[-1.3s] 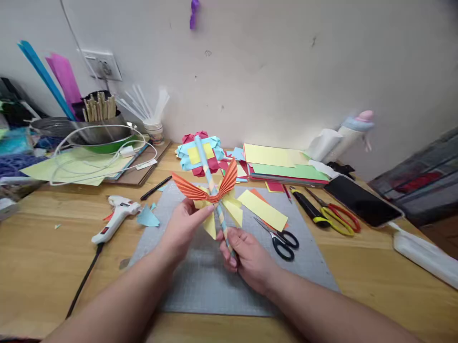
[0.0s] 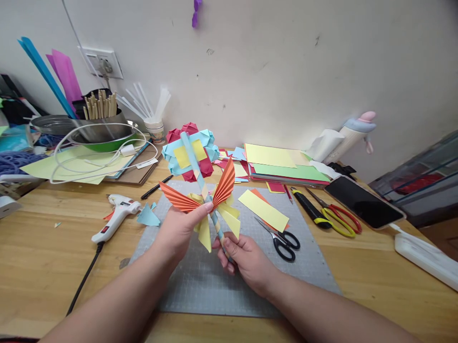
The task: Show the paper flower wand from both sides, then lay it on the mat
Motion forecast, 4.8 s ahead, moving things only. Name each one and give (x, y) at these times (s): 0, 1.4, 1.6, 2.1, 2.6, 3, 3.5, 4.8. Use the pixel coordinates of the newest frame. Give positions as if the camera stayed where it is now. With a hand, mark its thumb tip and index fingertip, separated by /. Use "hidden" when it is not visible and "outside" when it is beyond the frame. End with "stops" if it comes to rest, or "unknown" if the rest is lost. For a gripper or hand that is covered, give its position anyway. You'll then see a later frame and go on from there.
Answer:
paper flower wand: (205, 196) (232, 175) (230, 178) (225, 181) (224, 185) (228, 185) (229, 185) (209, 200)
left hand: (214, 201)/(213, 194) (238, 214)/(232, 211) (239, 211)/(230, 213) (234, 216)/(224, 214) (236, 220)/(219, 220) (237, 222)/(224, 218) (233, 220)/(225, 211) (215, 202)/(215, 204)
right hand: (223, 237)/(214, 250) (233, 212)/(229, 218) (231, 214)/(228, 220) (224, 231)/(217, 229) (223, 231)/(218, 241) (223, 233)/(220, 235) (223, 234)/(217, 234) (212, 260)/(211, 263)

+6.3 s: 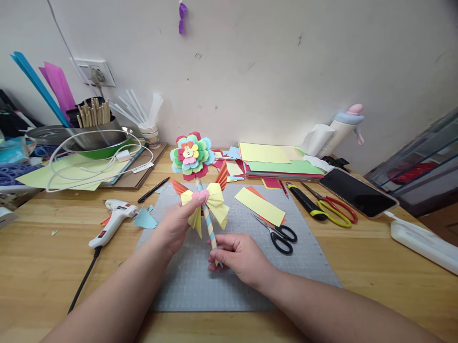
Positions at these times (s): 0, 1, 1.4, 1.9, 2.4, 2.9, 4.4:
paper flower wand: (202, 194) (202, 198) (203, 198) (207, 195) (204, 198) (213, 192) (200, 193)
left hand: (207, 194)/(210, 204) (207, 197)/(211, 197) (208, 197)/(212, 198) (202, 192)/(215, 208) (207, 197)/(209, 199) (199, 191)/(210, 193) (206, 198)/(206, 191)
right hand: (208, 254)/(211, 256) (207, 258)/(208, 259) (207, 258)/(208, 259) (209, 250)/(209, 251) (207, 257)/(208, 257) (211, 243)/(209, 243) (215, 237)/(210, 238)

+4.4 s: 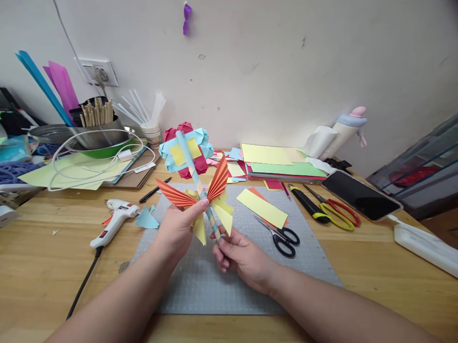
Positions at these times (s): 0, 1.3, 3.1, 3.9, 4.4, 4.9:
paper flower wand: (202, 193) (225, 180) (208, 208) (211, 198) stops
black smartphone: (361, 196) (361, 196) (361, 196) (348, 188) (354, 192) (359, 195)
left hand: (210, 199)/(209, 192) (205, 196)/(209, 196) (223, 225)/(230, 219) (232, 300)/(228, 284) (229, 275)/(227, 280) (228, 279)/(228, 278)
right hand: (218, 239)/(213, 239) (233, 220)/(222, 226) (279, 214)/(283, 222) (344, 193)/(360, 183) unknown

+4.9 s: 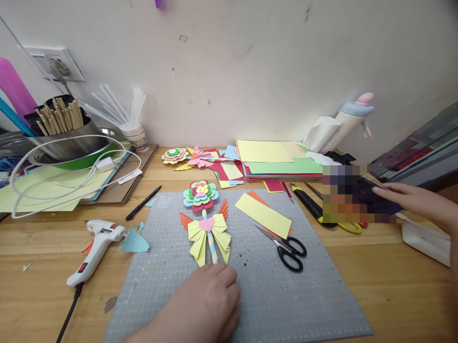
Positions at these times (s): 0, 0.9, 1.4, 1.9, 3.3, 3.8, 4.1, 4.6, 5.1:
right hand: (371, 194)/(372, 190) (377, 203)/(374, 188) (377, 195)/(377, 188) unknown

